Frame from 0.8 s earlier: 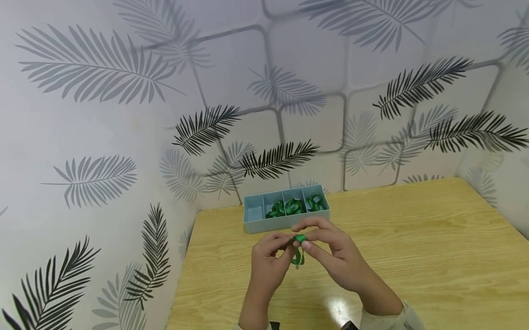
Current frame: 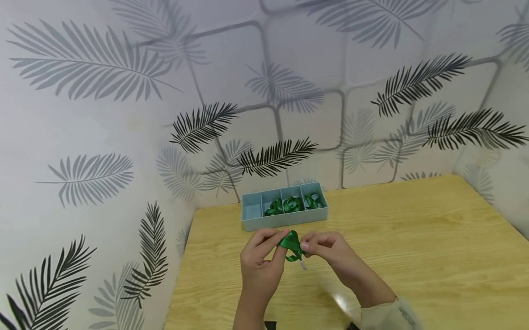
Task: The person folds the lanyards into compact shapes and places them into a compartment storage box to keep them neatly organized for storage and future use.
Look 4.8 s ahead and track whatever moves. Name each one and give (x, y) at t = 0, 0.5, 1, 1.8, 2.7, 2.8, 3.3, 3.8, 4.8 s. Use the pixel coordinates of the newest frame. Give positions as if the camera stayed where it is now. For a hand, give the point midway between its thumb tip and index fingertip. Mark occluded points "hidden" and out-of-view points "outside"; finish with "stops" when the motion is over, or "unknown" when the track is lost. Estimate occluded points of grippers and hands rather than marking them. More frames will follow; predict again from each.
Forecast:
green lanyard: (292, 245) (293, 247) (304, 255) (296, 257) (294, 254) (294, 254) (299, 248) (339, 211) (303, 224)
left hand: (288, 229) (290, 229) (299, 234) (294, 234) (293, 240) (294, 240) (298, 241) (296, 240) (256, 216)
right hand: (302, 243) (303, 237) (296, 242) (296, 258) (296, 258) (295, 257) (297, 247) (335, 206) (303, 222)

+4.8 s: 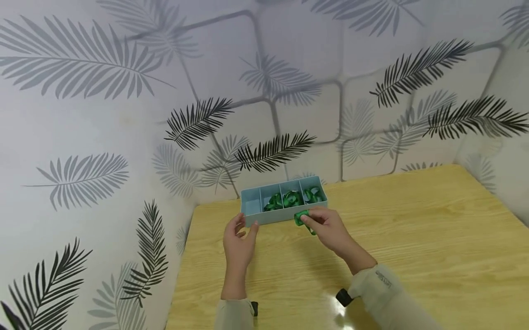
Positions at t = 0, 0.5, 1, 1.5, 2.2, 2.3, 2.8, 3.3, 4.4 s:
green lanyard: (303, 219) (292, 222) (288, 219) (273, 201) (253, 200) (252, 201) (249, 203) (246, 205) (253, 205)
left hand: (254, 213) (253, 202) stops
right hand: (302, 218) (293, 220) (288, 220) (276, 205) (253, 199) stops

